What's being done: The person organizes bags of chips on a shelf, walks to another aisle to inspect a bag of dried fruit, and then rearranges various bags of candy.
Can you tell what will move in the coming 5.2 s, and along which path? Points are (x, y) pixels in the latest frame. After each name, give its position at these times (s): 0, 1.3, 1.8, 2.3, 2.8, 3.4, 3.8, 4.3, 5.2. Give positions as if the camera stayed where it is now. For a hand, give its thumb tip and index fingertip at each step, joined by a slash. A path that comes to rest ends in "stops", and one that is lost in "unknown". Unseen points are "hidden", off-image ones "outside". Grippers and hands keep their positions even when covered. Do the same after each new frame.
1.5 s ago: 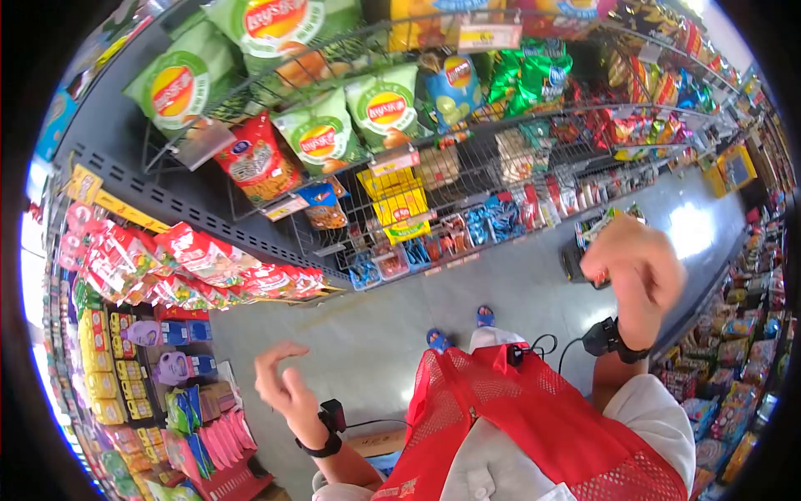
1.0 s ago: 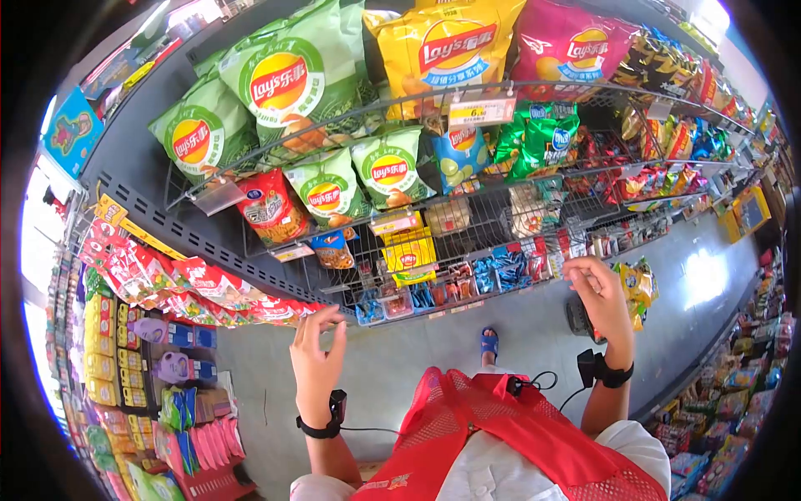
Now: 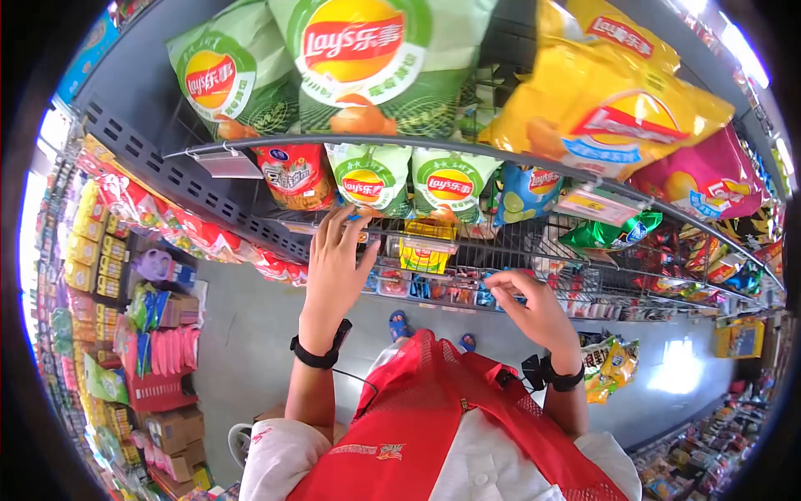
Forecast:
left hand: (373, 247)/(368, 217) (368, 224)/(359, 184) (369, 226)/(363, 188) (352, 247)/(363, 234) (338, 254)/(349, 248) (354, 203)/(329, 166) (371, 193)/(343, 149) stops
right hand: (496, 292)/(493, 282) (393, 151)/(394, 144) (385, 147)/(395, 140) (378, 145)/(387, 143) (371, 159)/(378, 143) (466, 196)/(494, 179) (459, 191)/(478, 182) (478, 189)/(490, 201) (475, 191)/(484, 202)

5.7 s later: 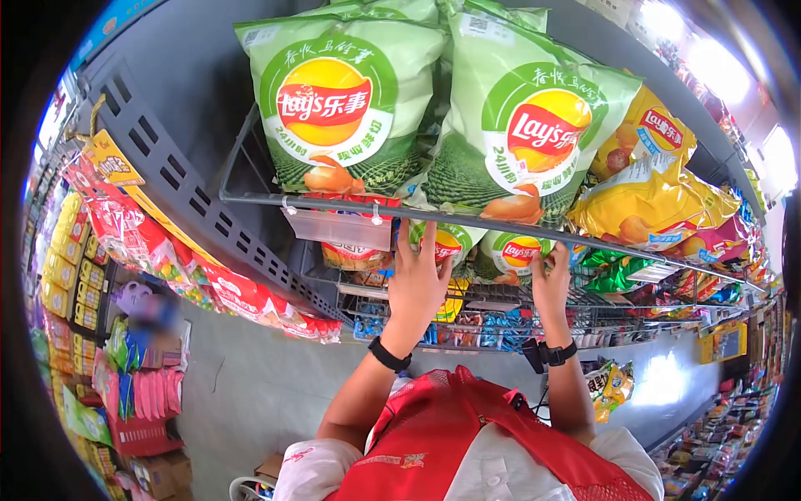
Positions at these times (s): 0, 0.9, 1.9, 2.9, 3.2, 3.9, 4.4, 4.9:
small light green Lay's chip bag: (518, 252) (513, 249) (502, 257) stops
left hand: (448, 259)/(430, 220) (453, 258)/(435, 216) (577, 287)/(588, 266) (578, 279)/(586, 241) (572, 279)/(579, 240) (576, 283)/(572, 246) (580, 285)/(581, 245) (584, 282)/(581, 252)
right hand: (537, 255)/(551, 244) (531, 260)/(545, 249) (574, 257)/(596, 240) (572, 265)/(589, 245) (580, 265)/(587, 254) (577, 262)/(586, 254) stops

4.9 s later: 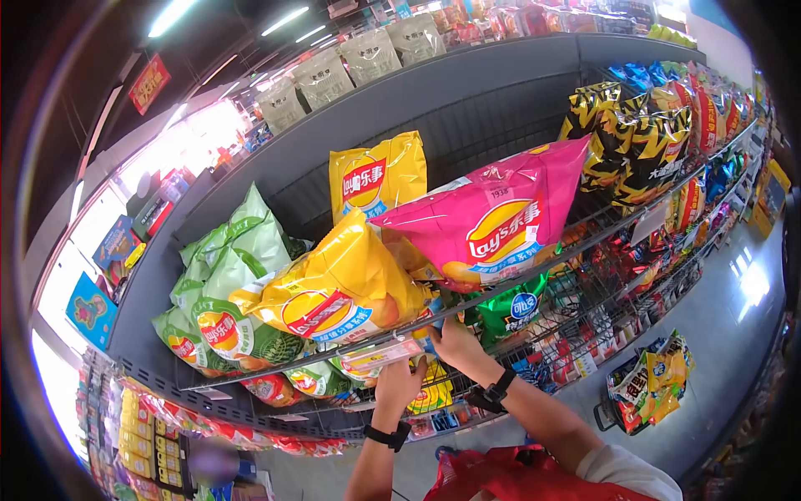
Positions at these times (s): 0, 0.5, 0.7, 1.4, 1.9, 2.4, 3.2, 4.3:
shiny dark green chip bag: (514, 308) (514, 308) (514, 308) (490, 298) (493, 297) (502, 302) (507, 306) (496, 315)
left hand: (425, 359)/(408, 335) (419, 359)/(412, 345) (427, 360)/(423, 348) (502, 324)/(479, 309) (495, 322)/(459, 314) (487, 324)/(476, 347) (487, 335)/(482, 355) (445, 364)/(437, 381)
right hand: (430, 332)/(446, 317) (529, 339)/(533, 328) (561, 305)/(578, 282) (533, 311)/(542, 302) (530, 312)/(543, 307) (533, 300)/(544, 308) (541, 309)/(546, 297) (368, 153)/(380, 136)

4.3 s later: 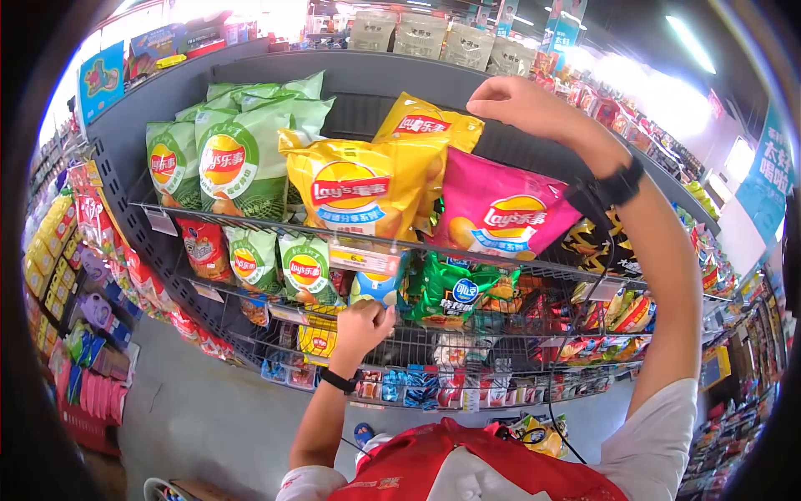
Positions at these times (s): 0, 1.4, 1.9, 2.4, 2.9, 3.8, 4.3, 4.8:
large yellow Lay's chip bag: (357, 188) (370, 175) (387, 146) (382, 145) (386, 142) (414, 144) stops
large pink Lay's chip bag: (503, 210) (503, 210) (503, 210) (503, 210) (503, 210) (446, 159) (353, 160) (353, 163)
left hand: (389, 309)/(374, 321) (346, 170)/(301, 132) (349, 176)/(294, 134) (345, 182)/(317, 161) (344, 185)/(325, 182) (312, 162)/(296, 142) (323, 170)/(292, 147) (335, 170)/(297, 144)
right hand: (472, 110)/(477, 107) (409, 122)/(419, 129) (424, 102)/(433, 100) (420, 106)/(431, 99) (421, 106)/(444, 102) (432, 119)/(429, 108) (379, 142)/(368, 105) (617, 167)/(622, 149)

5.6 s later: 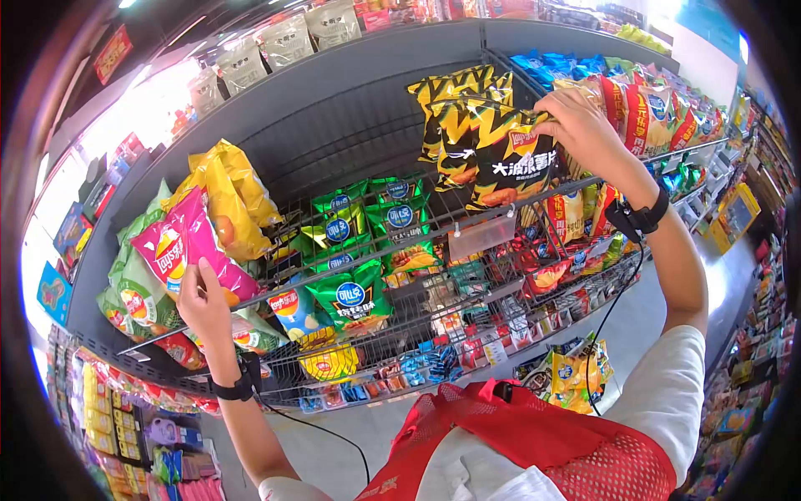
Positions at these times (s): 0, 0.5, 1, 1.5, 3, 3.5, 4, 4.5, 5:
black and yellow Lay's chip bag: (513, 155) (471, 146) (298, 130) (296, 145) (296, 145) (275, 242) (291, 232) (286, 197) (296, 157)
black and yellow Lay's chip bag: (459, 140) (459, 140) (459, 140) (459, 140) (273, 157) (162, 219) stops
left hand: (201, 262)/(207, 278) (222, 254)/(222, 279) stops
right hand: (540, 127)/(543, 106) (499, 94)/(499, 87) (327, 75)/(332, 70) (330, 94)/(343, 77) (282, 122)/(282, 113) (280, 261)/(279, 221) (334, 261)/(346, 233) (308, 130)/(318, 138) (340, 104)/(346, 109)

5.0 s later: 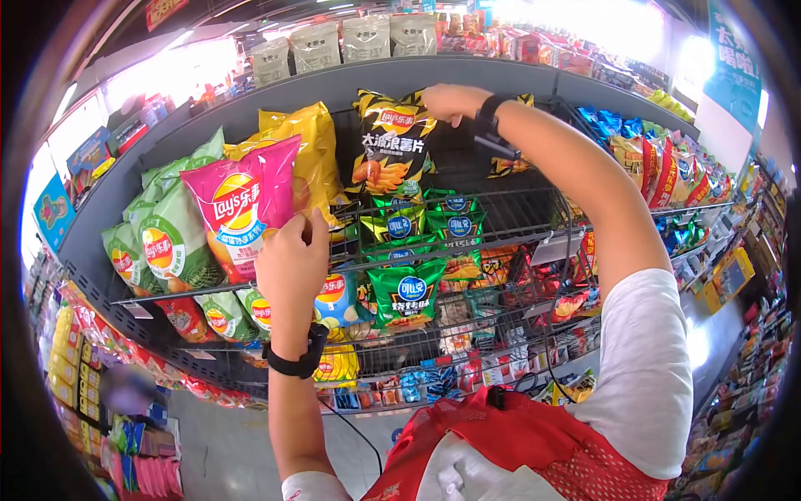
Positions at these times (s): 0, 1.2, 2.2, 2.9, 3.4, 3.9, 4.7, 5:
black and yellow Lay's chip bag: (392, 144) (399, 151) (397, 158) (407, 156) stops
black and yellow Lay's chip bag: (511, 150) (511, 150) (511, 150) (511, 150) (511, 150) (516, 138) (362, 222) (290, 231)
right hand: (442, 109)/(444, 115) (432, 96)/(430, 89) (423, 167)/(420, 128) (421, 128)/(417, 122) (463, 98)/(467, 79) (510, 136)/(513, 112) (415, 148)/(409, 138) (403, 178)/(405, 145)

